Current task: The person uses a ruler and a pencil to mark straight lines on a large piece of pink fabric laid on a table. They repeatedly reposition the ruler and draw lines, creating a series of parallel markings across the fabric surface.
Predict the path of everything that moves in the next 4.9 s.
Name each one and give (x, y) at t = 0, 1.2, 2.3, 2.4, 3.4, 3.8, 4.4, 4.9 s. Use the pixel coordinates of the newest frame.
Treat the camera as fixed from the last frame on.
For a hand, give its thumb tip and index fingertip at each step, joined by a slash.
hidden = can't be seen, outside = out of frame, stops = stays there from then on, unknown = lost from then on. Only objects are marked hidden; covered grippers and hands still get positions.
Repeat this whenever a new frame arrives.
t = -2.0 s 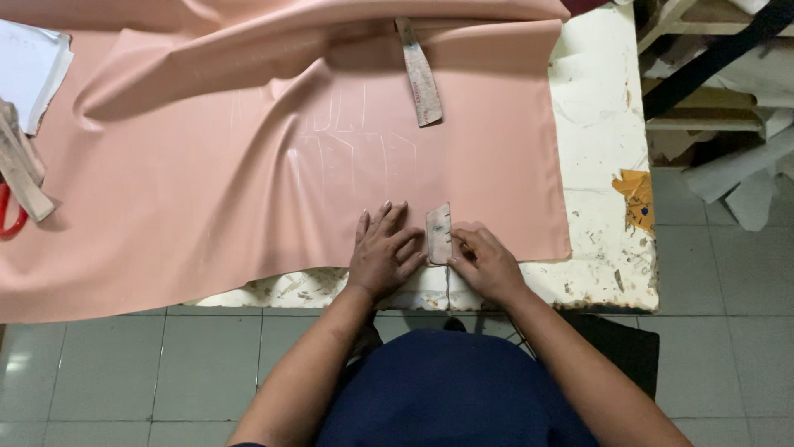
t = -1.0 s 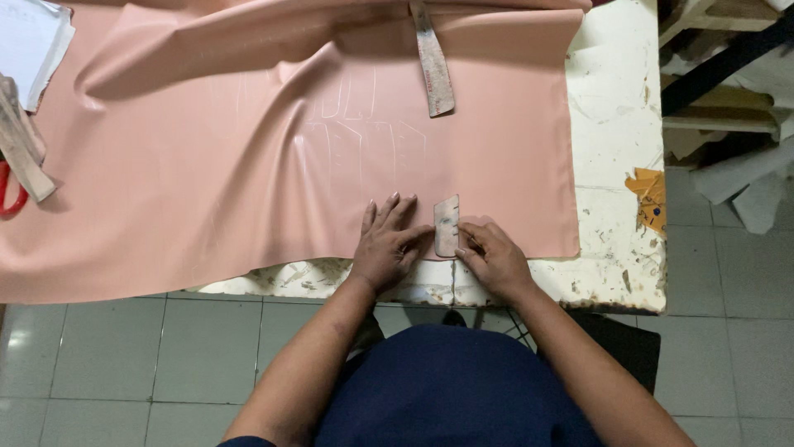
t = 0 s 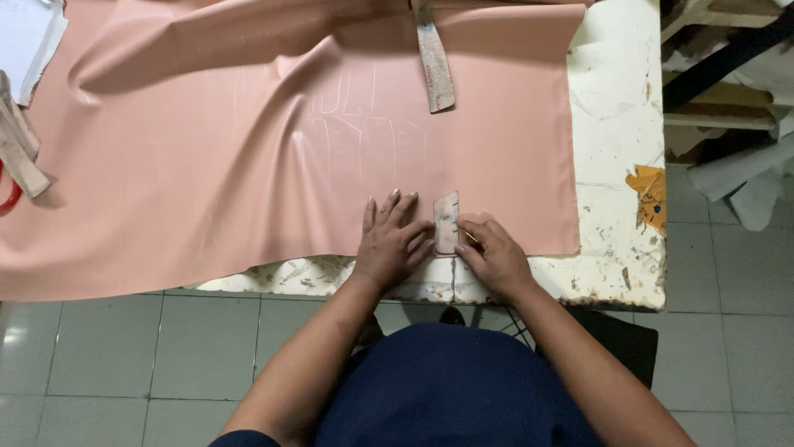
thin marking pencil: (469, 235) (441, 208) (468, 186) (468, 188) (472, 218) (467, 228) (460, 252) (444, 233)
left hand: (431, 244)/(429, 229) (450, 255)/(443, 232) (443, 243)/(446, 236) (443, 243)/(446, 235) (431, 240)/(444, 232) (429, 238)/(445, 226) (430, 237)/(443, 236) (435, 238)/(445, 228)
right hand: (458, 248)/(459, 221) (433, 215)/(437, 213) (466, 183)/(470, 184) (467, 188)/(470, 189) (471, 217)/(472, 213) (469, 231)/(468, 225) (461, 256)/(462, 253) (447, 236)/(449, 233)

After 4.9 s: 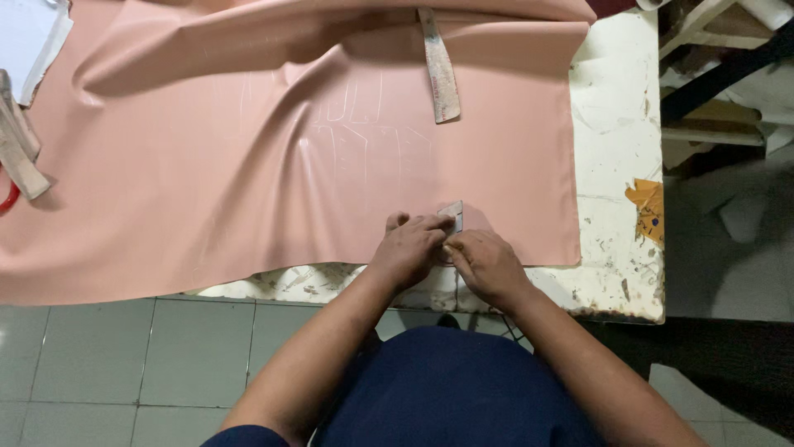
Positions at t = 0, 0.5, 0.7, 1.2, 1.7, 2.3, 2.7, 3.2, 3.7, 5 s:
small notched cardboard template (ruler): (450, 231) (451, 233) (451, 232) (452, 232) (446, 227) (459, 225) (484, 232) stops
thin marking pencil: (449, 246) (472, 225) (468, 226) (465, 219) (463, 231) (461, 245) (504, 239) (503, 247) stops
left hand: (438, 250)/(448, 240) (443, 254)/(446, 247) (443, 254)/(445, 245) (438, 256)/(445, 244) (422, 254)/(439, 216) (431, 256)/(439, 217) (438, 259)/(444, 228) (456, 260)/(468, 238) stops
right hand: (452, 249)/(454, 246) (473, 223)/(472, 220) (466, 226)/(466, 222) (466, 223)/(465, 217) (438, 254)/(459, 220) (461, 253)/(469, 228) (499, 244)/(505, 235) (493, 262)/(496, 233) stops

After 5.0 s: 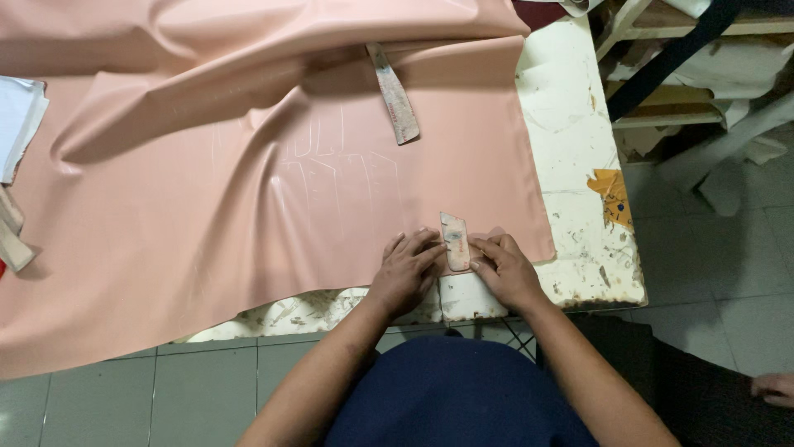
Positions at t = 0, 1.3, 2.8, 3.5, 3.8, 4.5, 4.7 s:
thin marking pencil: (479, 252) (478, 252) (477, 252) (455, 247) (456, 243) (456, 237) (455, 231)
left hand: (438, 270)/(444, 246) (438, 268)/(443, 247) (442, 288)/(458, 262) (453, 295)/(454, 260) (456, 294)/(451, 255) (453, 297)/(455, 272) (457, 291)/(460, 273)
right hand: (472, 265)/(469, 238) (471, 265)/(469, 241) (472, 267)/(470, 243) (451, 252)/(452, 247) (455, 245)/(455, 240) (455, 241)/(456, 238) (455, 237)/(456, 233)

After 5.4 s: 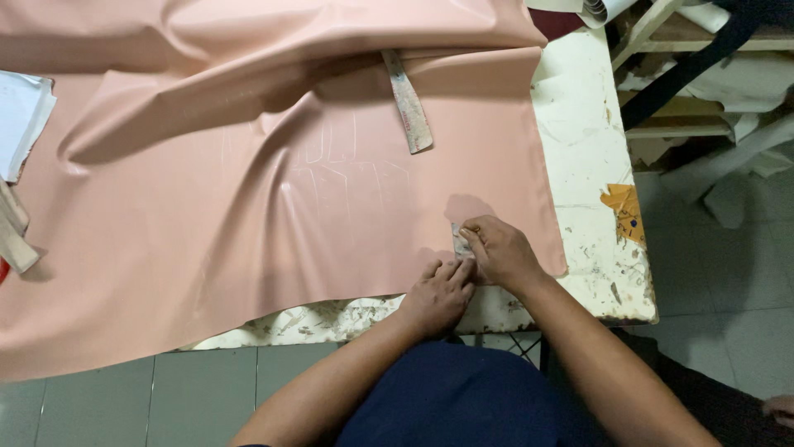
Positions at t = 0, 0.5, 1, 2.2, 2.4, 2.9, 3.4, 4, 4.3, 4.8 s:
small notched cardboard template (ruler): (463, 248) (463, 246) (466, 254) (466, 253) (466, 254) (465, 254) (455, 244) (460, 237) (461, 237) (497, 245)
thin marking pencil: (465, 228) (463, 217) (489, 235) (494, 257) (489, 249) (495, 239) (488, 250) (497, 260) (505, 259) (519, 259)
left hand: (464, 300)/(468, 284) (460, 299)/(466, 285) (448, 285)/(470, 273) (446, 286)/(467, 276) (446, 288)/(466, 276) (445, 285)/(464, 273) (453, 277)/(446, 243) (458, 266)/(450, 234) (460, 251)/(447, 232) (476, 268)/(474, 250)
right hand: (466, 232)/(468, 229) (462, 220)/(463, 215) (489, 239)/(490, 235) (495, 262)/(492, 259) (492, 253)/(489, 248) (488, 239)/(486, 239) (472, 269)/(479, 234) (494, 277)/(486, 252) (496, 274)/(486, 253) (511, 271)/(510, 245)

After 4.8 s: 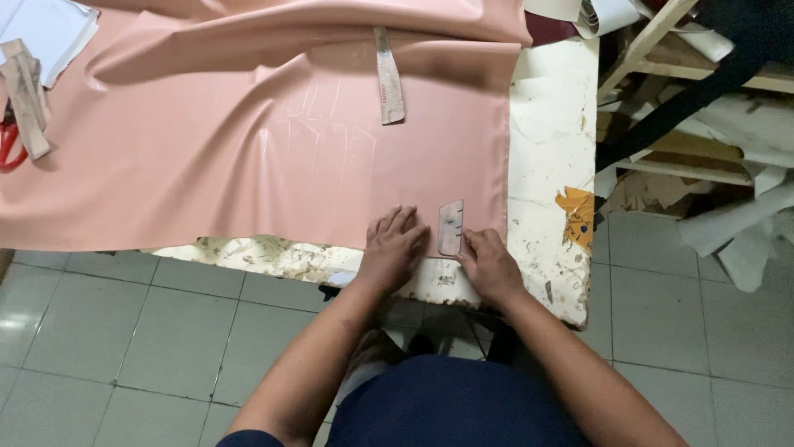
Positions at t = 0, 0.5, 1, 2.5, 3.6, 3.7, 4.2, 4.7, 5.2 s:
thin marking pencil: (469, 246) (459, 245) (463, 246) (462, 247) (461, 248) (462, 246) (446, 215) (443, 203) (440, 204)
left hand: (422, 243)/(424, 227) (419, 252)/(428, 232) (419, 253)/(429, 232) (422, 254)/(430, 236) (417, 257)/(436, 237) (421, 258)/(442, 244) (434, 269)/(439, 234) (433, 272)/(443, 246) (435, 273)/(442, 252)
right hand: (458, 256)/(464, 232) (447, 255)/(453, 235) (453, 258)/(461, 231) (453, 258)/(455, 235) (452, 261)/(455, 236) (453, 259)/(455, 236) (440, 220)/(444, 222) (440, 206)/(443, 205) (437, 205)/(440, 205)

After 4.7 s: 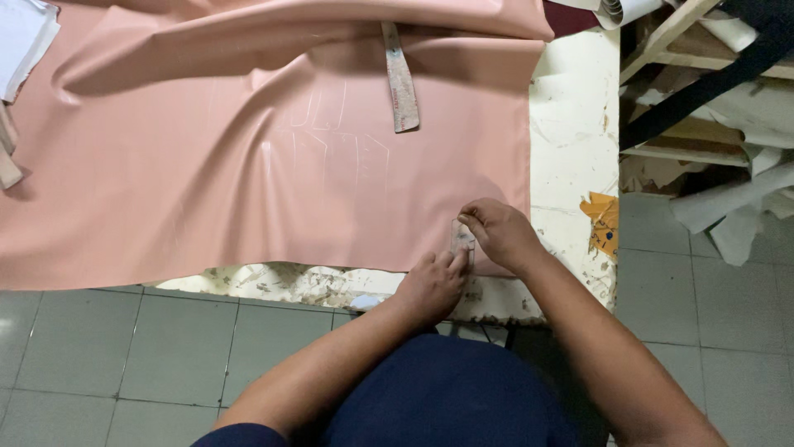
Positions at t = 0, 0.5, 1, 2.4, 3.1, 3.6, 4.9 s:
thin marking pencil: (464, 216) (460, 216) (484, 206) (495, 226) (489, 243) (487, 251) (461, 264)
left hand: (455, 286)/(464, 259) (456, 287)/(462, 264) (450, 281)/(459, 264) (447, 273)/(464, 262) (444, 268)/(462, 262) (442, 262)/(463, 262) (443, 260)/(462, 256)
right hand: (462, 220)/(463, 217) (458, 218)/(460, 216) (481, 208)/(482, 204) (491, 228)/(492, 225) (489, 243)/(489, 239) (490, 255)/(487, 251) (462, 268)/(460, 261)

